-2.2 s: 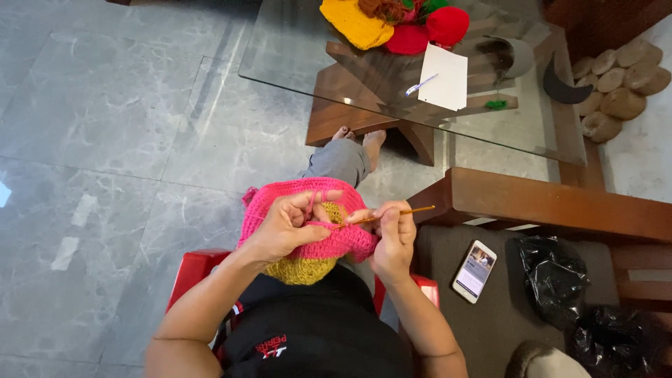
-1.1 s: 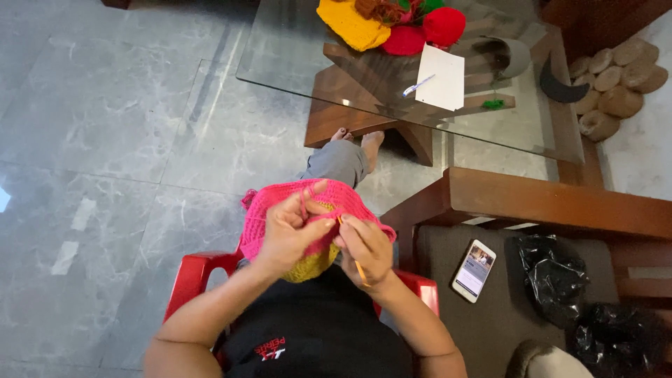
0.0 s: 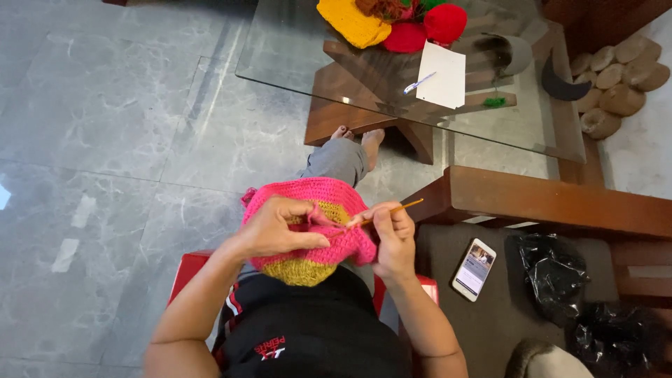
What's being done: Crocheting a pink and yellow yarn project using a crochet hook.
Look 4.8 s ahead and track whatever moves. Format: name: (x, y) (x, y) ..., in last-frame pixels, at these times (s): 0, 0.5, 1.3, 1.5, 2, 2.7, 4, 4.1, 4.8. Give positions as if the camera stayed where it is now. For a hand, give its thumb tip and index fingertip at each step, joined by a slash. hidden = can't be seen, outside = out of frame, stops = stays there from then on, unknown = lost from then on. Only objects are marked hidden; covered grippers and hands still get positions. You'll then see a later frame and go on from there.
gold crochet hook: (380, 213) (380, 224) (368, 238) (372, 245) (379, 236) (372, 243) (360, 238) (372, 236) (379, 228)
left hand: (328, 245)/(333, 222) (331, 252)/(317, 165) (329, 230)/(288, 161) (327, 231)/(294, 160) (333, 232)/(309, 163) (325, 226)/(313, 160) (333, 237)/(322, 167) (332, 238)/(324, 170) (321, 228)/(319, 172)
right hand: (379, 208)/(368, 219) (381, 219)/(366, 226) (349, 236)/(344, 225) (367, 244)/(360, 233) (380, 238)/(368, 231) (367, 246)/(359, 232) (346, 238)/(345, 230) (362, 231)/(358, 227) (378, 224)/(367, 227)

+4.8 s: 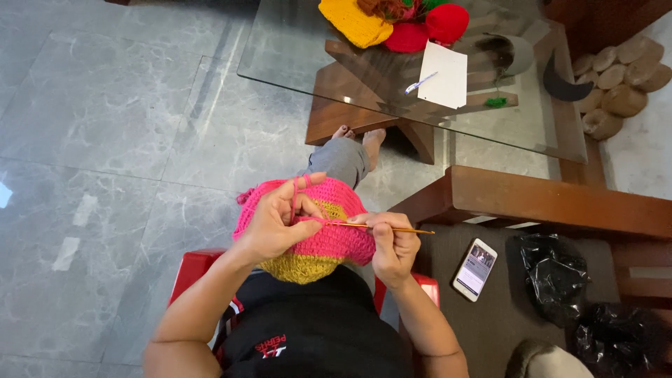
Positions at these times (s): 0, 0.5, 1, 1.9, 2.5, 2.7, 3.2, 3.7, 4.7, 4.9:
gold crochet hook: (381, 228) (359, 256) (382, 228) (364, 243) (372, 232) (380, 223) (375, 231) (360, 247) (382, 237) (381, 223)
left hand: (323, 227)/(322, 172) (339, 232)/(333, 182) (336, 233)/(335, 194) (338, 233)/(332, 179) (337, 234)/(337, 190) (333, 221)/(339, 196) (333, 237)/(318, 160) (344, 238)/(311, 167) (323, 233)/(332, 184) (340, 237)/(333, 176)
right hand: (381, 225)/(370, 227) (344, 245)/(339, 238) (383, 227)/(366, 225) (342, 236)/(341, 227) (368, 230)/(357, 224) (378, 221)/(366, 223) (379, 227)/(368, 230) (346, 239)/(344, 233) (385, 238)/(373, 234) (386, 218)/(373, 220)

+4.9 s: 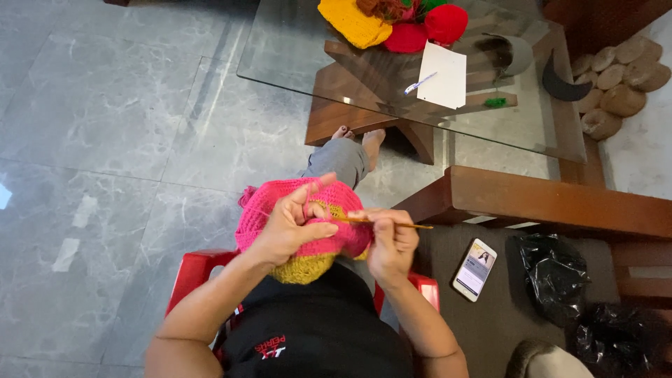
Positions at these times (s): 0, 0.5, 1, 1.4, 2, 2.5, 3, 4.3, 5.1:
gold crochet hook: (380, 223) (367, 236) (379, 215) (384, 216) (378, 210) (375, 218) (370, 216) (366, 247) (374, 216)
left hand: (339, 237)/(332, 176) (336, 233)/(329, 175) (330, 234)/(332, 184) (329, 233)/(331, 186) (334, 240)/(335, 183) (334, 243)/(336, 184) (335, 249)/(338, 188) (326, 219)/(325, 183) (323, 228)/(340, 188)
right hand: (386, 218)/(373, 220) (359, 240)/(357, 227) (392, 206)/(374, 211) (399, 208)/(385, 214) (395, 199)/(381, 207) (382, 208)/(368, 212) (383, 206)/(370, 212) (362, 254)/(352, 236) (380, 210)/(365, 214)

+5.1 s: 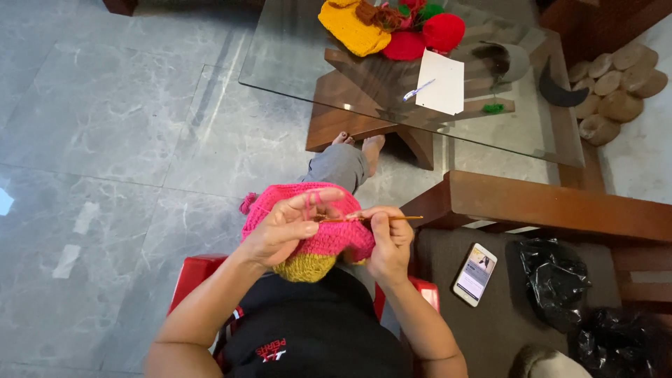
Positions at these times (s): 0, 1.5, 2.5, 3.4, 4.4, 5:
gold crochet hook: (373, 218) (381, 221) (377, 224) (360, 243) (365, 249) (361, 261)
left hand: (322, 230)/(339, 191) (336, 238)/(339, 216) (294, 215)/(290, 240) (336, 233)/(320, 180) (330, 239)/(334, 197) (323, 242)/(335, 203)
right hand: (379, 212)/(364, 216) (386, 212)/(373, 221) (383, 215)/(371, 224) (356, 240)/(351, 246) (361, 255)/(354, 242) (348, 268)/(347, 251)

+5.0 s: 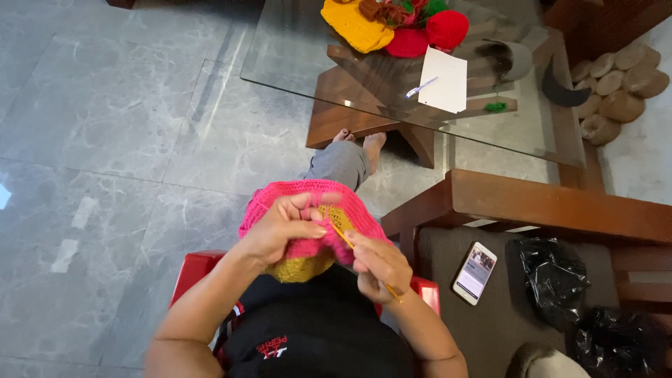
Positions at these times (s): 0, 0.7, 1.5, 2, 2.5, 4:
gold crochet hook: (365, 260) (370, 259) (387, 243) (373, 222) (381, 216) (370, 238)
left hand: (326, 240)/(338, 201) (326, 227)/(334, 200) (325, 235)/(331, 220) (343, 234)/(339, 214) (314, 220)/(304, 235) (335, 235)/(331, 180)
right hand: (352, 267)/(351, 250) (359, 266)/(358, 252) (390, 242)/(379, 238) (377, 216)/(366, 222) (388, 206)/(379, 216) (357, 242)/(350, 230)

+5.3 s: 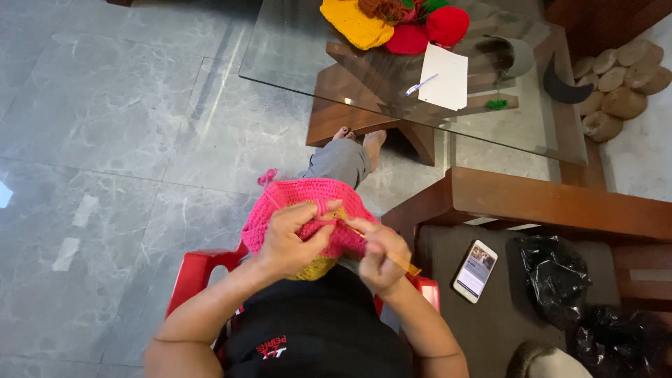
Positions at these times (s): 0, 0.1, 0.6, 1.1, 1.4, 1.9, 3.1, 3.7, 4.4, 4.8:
gold crochet hook: (378, 247) (364, 255) (361, 238) (377, 221) (379, 219) (383, 220) (366, 229) (375, 239) (386, 230) (381, 218)
left hand: (331, 229)/(336, 213) (337, 231)/(337, 219) (331, 223)/(331, 196) (342, 235)/(341, 211) (330, 225)/(333, 216) (312, 225)/(333, 175) (346, 242)/(338, 189) (329, 232)/(333, 184) (328, 230)/(333, 200) (330, 225)/(335, 212)
right hand: (366, 244)/(362, 234) (347, 244)/(351, 240) (355, 246)/(350, 228) (382, 216)/(367, 223) (388, 212)/(377, 220) (391, 214)/(380, 221) (363, 229)/(356, 223) (375, 243)/(367, 232) (394, 227)/(378, 227) (387, 211)/(375, 218)

